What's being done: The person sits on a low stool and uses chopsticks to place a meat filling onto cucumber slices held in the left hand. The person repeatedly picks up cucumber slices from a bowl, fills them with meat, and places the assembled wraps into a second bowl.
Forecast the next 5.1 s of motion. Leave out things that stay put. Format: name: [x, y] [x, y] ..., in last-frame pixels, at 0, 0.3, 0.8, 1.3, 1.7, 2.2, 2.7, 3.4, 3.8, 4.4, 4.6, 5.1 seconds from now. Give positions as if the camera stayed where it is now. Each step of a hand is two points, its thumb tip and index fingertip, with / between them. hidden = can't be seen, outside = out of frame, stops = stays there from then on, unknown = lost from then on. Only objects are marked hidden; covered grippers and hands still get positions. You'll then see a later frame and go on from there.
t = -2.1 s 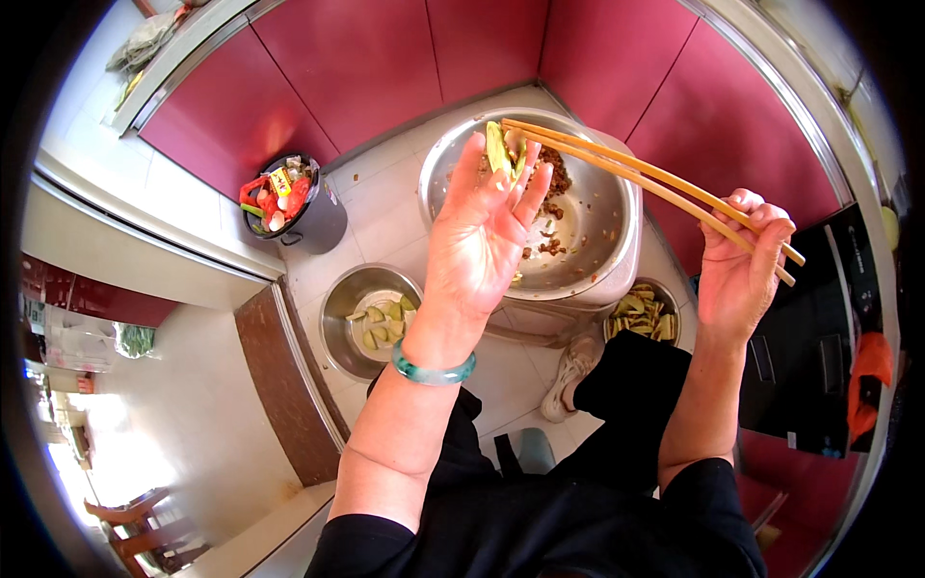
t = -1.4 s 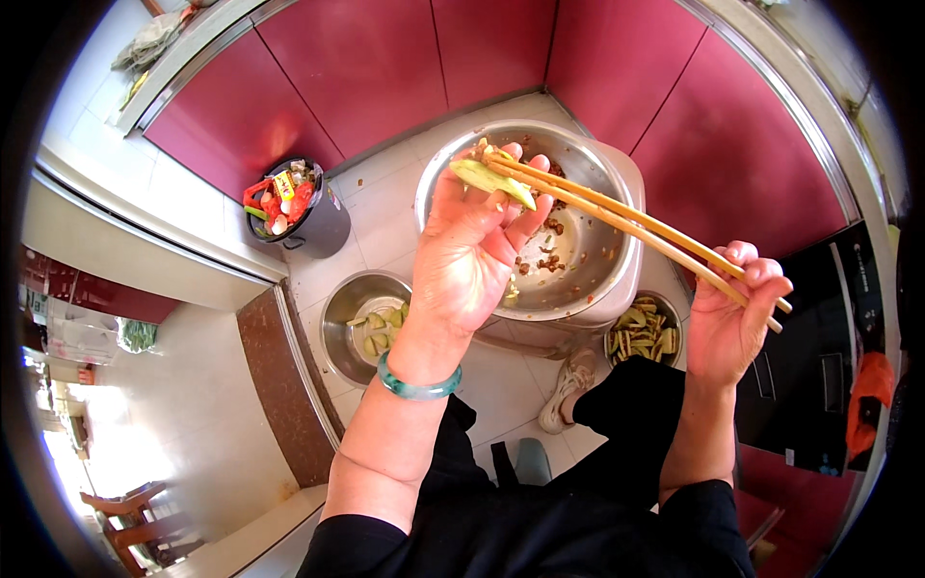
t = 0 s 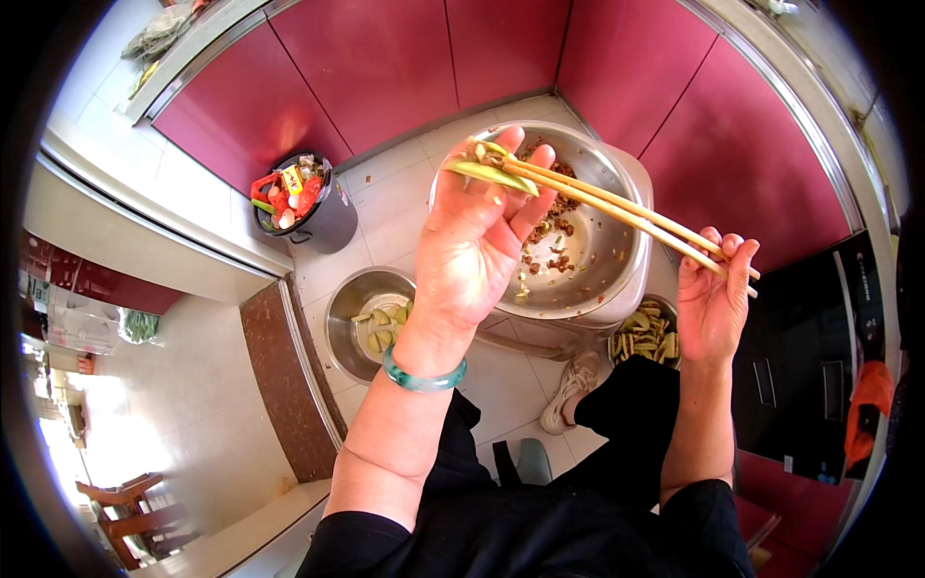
pair of wooden chopsticks: [633, 215] [638, 218] [646, 212] [648, 215] [653, 212] [652, 214] [656, 217] [657, 221] [729, 238] [794, 386] [791, 376] [705, 355]
slit cucumber slice: [491, 169] [499, 174] [515, 180] [516, 180] [514, 184] [513, 185] [512, 192] [530, 223] [545, 233] [722, 362] [726, 325] [668, 321]
left hand: [496, 190]/[475, 138] [508, 201]/[489, 138] [528, 202]/[504, 141] [531, 205]/[505, 142] [535, 209]/[506, 144] [542, 210]/[496, 129] [535, 205]/[497, 131] [544, 245]/[520, 137] [563, 263]/[545, 131] [685, 350]/[711, 246] [697, 352]/[713, 253] [687, 332]/[686, 239]
right hand: [758, 248]/[732, 253] [764, 248]/[740, 253] [768, 250]/[742, 251] [774, 251]/[747, 251] [776, 248]/[752, 248] [777, 247]/[753, 248] [780, 248]/[754, 251] [773, 238]/[755, 247] [847, 297]/[828, 300] [861, 427]/[840, 411] [850, 420]/[833, 409] [732, 356]/[721, 358]

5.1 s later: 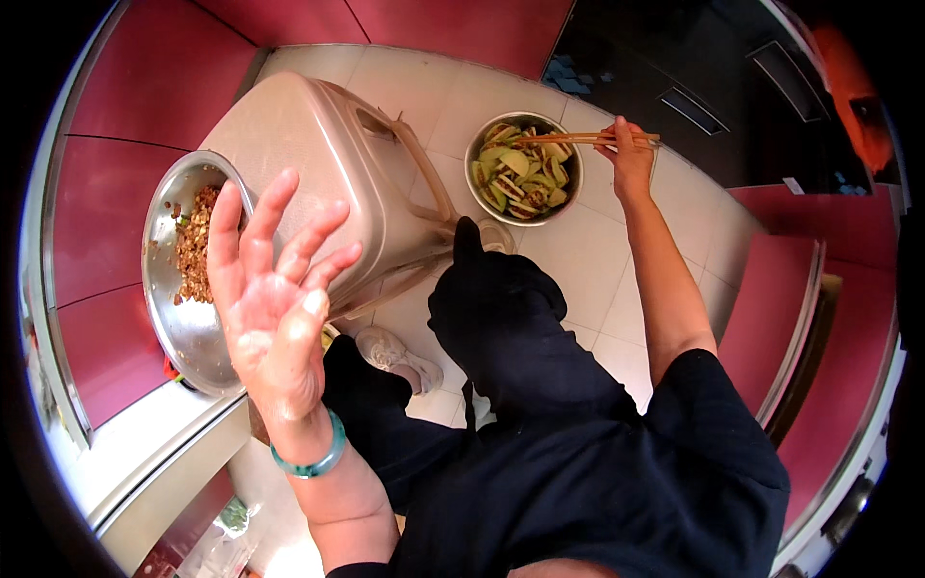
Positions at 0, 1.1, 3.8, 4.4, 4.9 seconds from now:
pair of wooden chopsticks: [585, 139] [577, 183] [274, 85] [146, 442] [152, 384]
slit cucumber slice: hidden hidden [245, 403] [141, 438] [163, 398]
left hand: [320, 292]/[236, 179] [310, 331]/[245, 221] [260, 410]/[246, 400] [177, 467]/[119, 392] [183, 426]/[136, 351]
right hand: [620, 117]/[610, 127] [566, 167]/[562, 171] outside [170, 427]/[124, 460] [180, 381]/[134, 402]

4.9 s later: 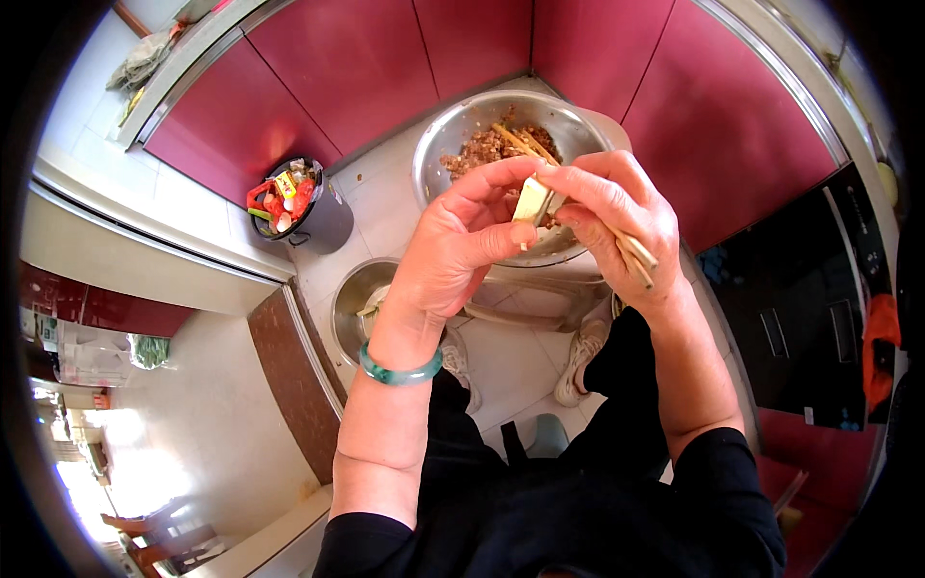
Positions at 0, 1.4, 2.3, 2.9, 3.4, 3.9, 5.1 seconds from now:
pair of wooden chopsticks: [575, 188] [568, 188] [570, 161] [555, 167] [579, 152] [590, 177] [586, 151]
slit cucumber slice: [535, 201] [473, 193] [390, 156] [396, 154] [380, 156] [389, 150] [390, 153]
left hand: [532, 234]/[531, 152] [452, 195]/[479, 151] [354, 151]/[393, 141] [363, 152]/[398, 142] [348, 154]/[384, 143] [352, 146]/[390, 137] [363, 150]/[392, 143]
right hand: [563, 211]/[550, 172] [529, 174]/[528, 162] [616, 133]/[597, 146] [603, 134]/[586, 147] [663, 124]/[643, 138] [645, 137]/[625, 154] [673, 127]/[653, 138]

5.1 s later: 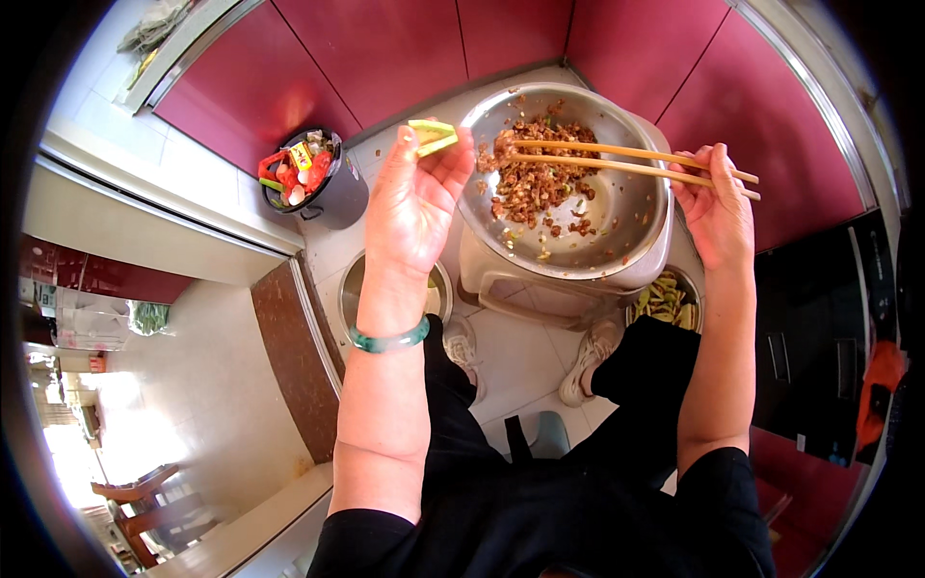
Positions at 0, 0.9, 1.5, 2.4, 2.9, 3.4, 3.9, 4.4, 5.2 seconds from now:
pair of wooden chopsticks: [636, 160] [680, 202] [702, 210] [684, 182] [675, 180] [665, 175] [674, 172] [643, 172] [635, 173]
slit cucumber slice: [431, 137] [513, 152] [530, 150] [541, 151] [543, 156] [549, 162] [533, 168] [517, 159] [515, 169]
left hand: [401, 131]/[433, 126] [483, 136]/[516, 140] [500, 130]/[533, 134] [498, 137]/[542, 137] [502, 138]/[546, 141] [537, 183]/[560, 144] [548, 195]/[542, 142] [523, 188]/[526, 132] [533, 191]/[527, 142]
right hand: [726, 152]/[705, 159] [802, 268]/[762, 246] [827, 331]/[792, 274] [798, 188]/[773, 194] [794, 185]/[769, 191] [770, 170]/[751, 182] [779, 170]/[762, 184] [748, 166]/[732, 178] [754, 162]/[733, 175]

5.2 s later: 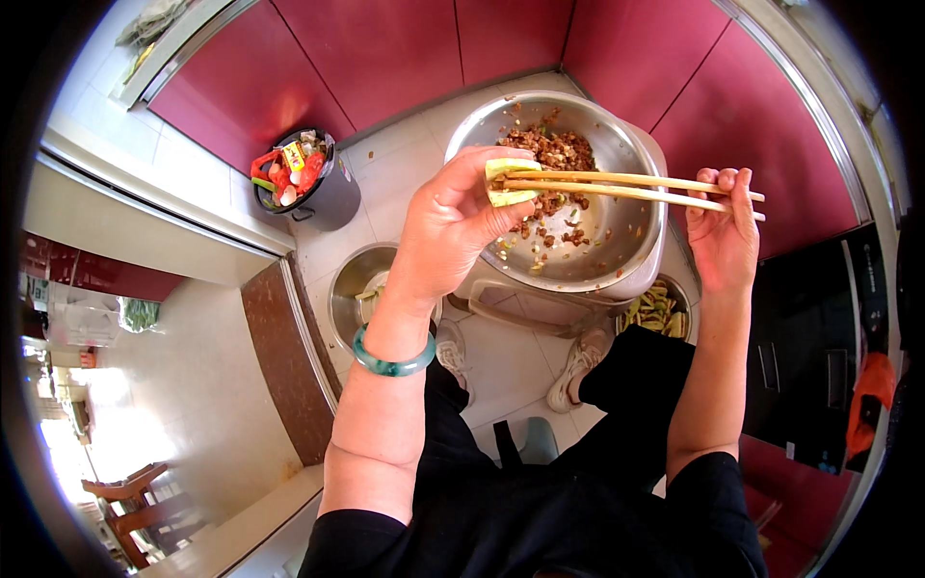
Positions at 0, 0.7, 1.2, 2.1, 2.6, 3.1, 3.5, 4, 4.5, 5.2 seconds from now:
pair of wooden chopsticks: [632, 185] [609, 204] [604, 201] [611, 225] [604, 231] [584, 268] [592, 271] [690, 210] [714, 215] [689, 193]
slit cucumber slice: [512, 181] [403, 148] [396, 177] [431, 216] [436, 209] [440, 204] [420, 191] [528, 162] [547, 154] [549, 166]
left hand: [529, 203]/[524, 153] [421, 155]/[413, 134] [411, 191]/[406, 169] [435, 235]/[443, 212] [446, 228]/[451, 207] [449, 227]/[452, 204] [437, 214]/[431, 179] [540, 190]/[542, 153] [556, 180]/[557, 143] [558, 199]/[555, 141]
right hand: [752, 178]/[730, 191] [671, 172]/[646, 184] [657, 178]/[636, 188] [668, 207]/[643, 217] [672, 228]/[645, 238] [660, 343]/[645, 288] [725, 419]/[694, 336] [835, 303]/[797, 281] [847, 318]/[815, 299] [800, 225]/[782, 229]

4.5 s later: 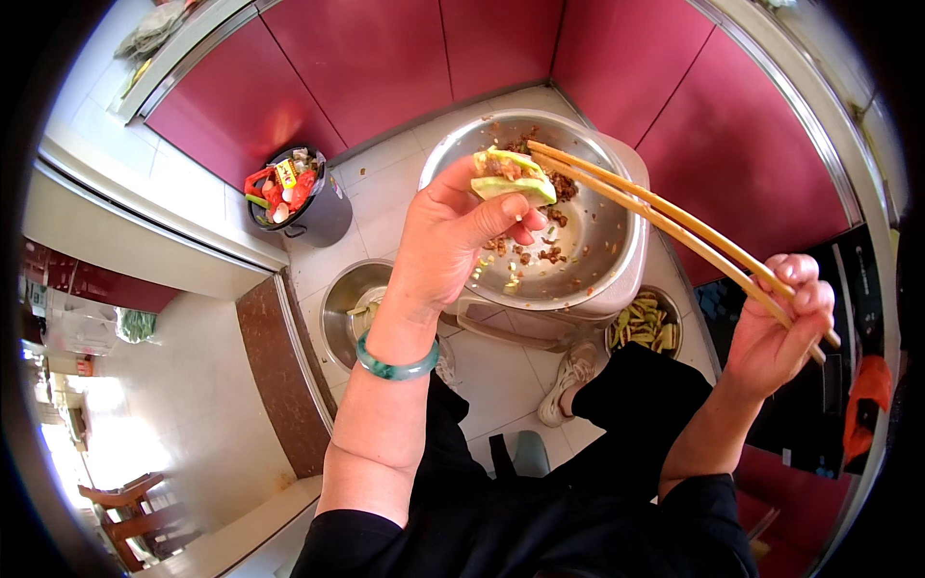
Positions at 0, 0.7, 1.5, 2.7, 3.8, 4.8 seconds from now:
pair of wooden chopsticks: [687, 228] [666, 206] [657, 219] [655, 216] [624, 205] [735, 275]
slit cucumber slice: [512, 176] [512, 188] [517, 194] [522, 186] [527, 190] [611, 236]
left hand: [520, 201]/[523, 165] [520, 221]/[520, 162] [536, 223]/[528, 173] [534, 217]/[526, 165] [520, 214]/[520, 158] [605, 254]/[611, 168]
right hand: [831, 328]/[795, 310] [783, 233]/[762, 239] [780, 228]/[754, 237] [776, 227]/[750, 234] [734, 213]/[715, 223] [840, 308]/[814, 304]

